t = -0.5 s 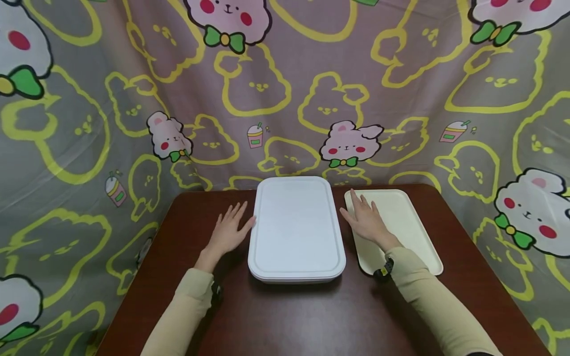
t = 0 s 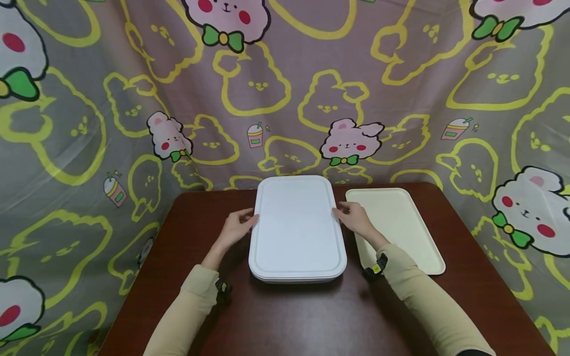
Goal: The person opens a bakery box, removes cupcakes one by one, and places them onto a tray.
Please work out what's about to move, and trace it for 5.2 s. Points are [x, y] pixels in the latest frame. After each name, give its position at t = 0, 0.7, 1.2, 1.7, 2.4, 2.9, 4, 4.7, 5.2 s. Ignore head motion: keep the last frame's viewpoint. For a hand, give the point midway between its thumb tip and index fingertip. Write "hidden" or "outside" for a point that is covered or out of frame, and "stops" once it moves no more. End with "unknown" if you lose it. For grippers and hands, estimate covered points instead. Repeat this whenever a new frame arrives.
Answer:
white box lid: [297, 224] [297, 221] [296, 218] [287, 220] [271, 221] [254, 223] [215, 224] [202, 227] [205, 234]
left hand: [255, 212] [258, 216] [254, 213] [244, 211] [229, 216] [213, 218] [179, 223] [172, 227] [180, 235]
right hand: [337, 205] [333, 202] [330, 198] [324, 196] [308, 200] [291, 202] [244, 212] [226, 230] [230, 240]

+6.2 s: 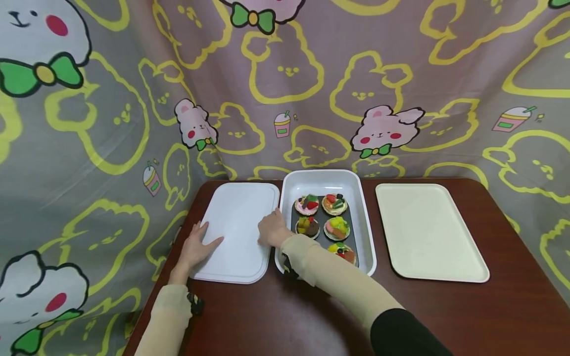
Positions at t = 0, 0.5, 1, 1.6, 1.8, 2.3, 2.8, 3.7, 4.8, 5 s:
cream cupcake with red fruit and dark green leaves: [335, 204] [335, 204] [335, 204] [335, 204] [335, 204] [332, 203] [333, 196] [347, 186] [399, 188] [410, 189]
left hand: [213, 231] [228, 224] [271, 235] [295, 254] stops
right hand: [261, 236] [270, 199] [306, 193] [326, 203] [329, 203] [332, 209] [331, 199] [345, 187] [398, 187] [411, 187]

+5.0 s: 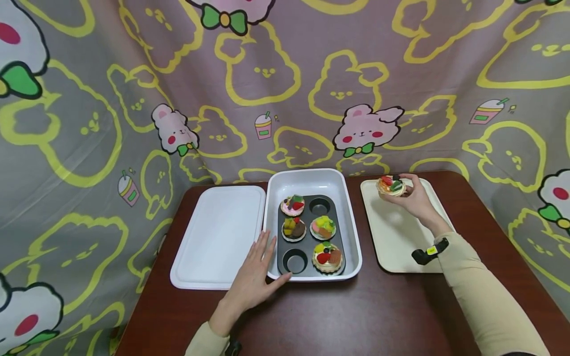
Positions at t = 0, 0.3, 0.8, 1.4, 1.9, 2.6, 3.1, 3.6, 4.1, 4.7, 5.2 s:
cream cupcake with red fruit and dark green leaves: [392, 187] [404, 186] [412, 186] stops
right hand: [393, 185] [403, 185] [415, 185] [416, 185] [415, 185] [415, 180] [379, 184] [340, 207] [318, 225] stops

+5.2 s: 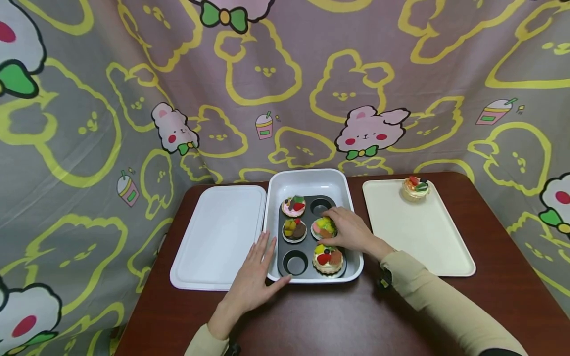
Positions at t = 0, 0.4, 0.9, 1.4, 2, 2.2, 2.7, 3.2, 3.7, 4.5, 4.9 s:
pink cupcake with yellow and green fruit: [324, 228] [323, 228] [324, 227] [324, 227] [327, 219] [329, 215] [334, 205] [342, 200] [352, 198] [375, 190] [380, 188]
right hand: [320, 229] [321, 231] [322, 230] [322, 230] [324, 220] [326, 216] [332, 204] [342, 198] [354, 197] [377, 190] [381, 188]

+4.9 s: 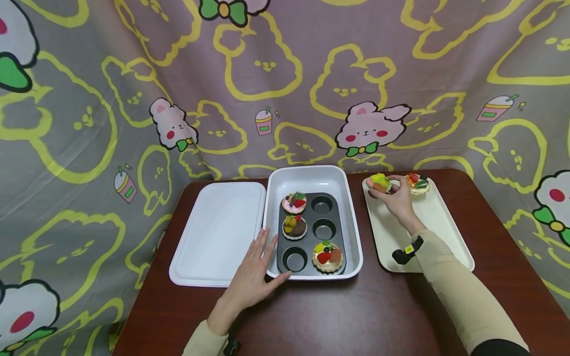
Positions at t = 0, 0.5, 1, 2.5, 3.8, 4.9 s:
right hand: [381, 185] [382, 187] [382, 187] [387, 194] [319, 256] [323, 258]

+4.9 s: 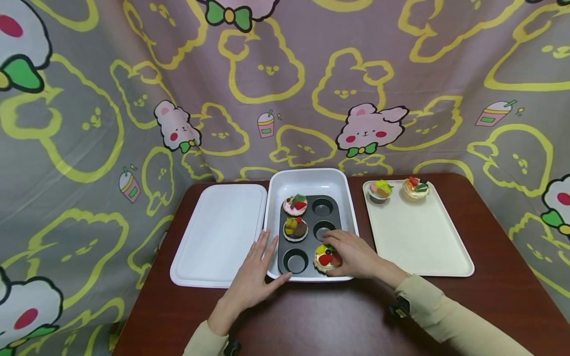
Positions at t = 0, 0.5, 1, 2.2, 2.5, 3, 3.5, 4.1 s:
large cream cupcake with strawberry and mixed fruit: [328, 258] [328, 257] [328, 253] [336, 228] [339, 226] [351, 224] [374, 221] [404, 216]
right hand: [324, 259] [324, 259] [323, 254] [334, 228] [340, 226] [352, 224] [375, 220] [405, 216]

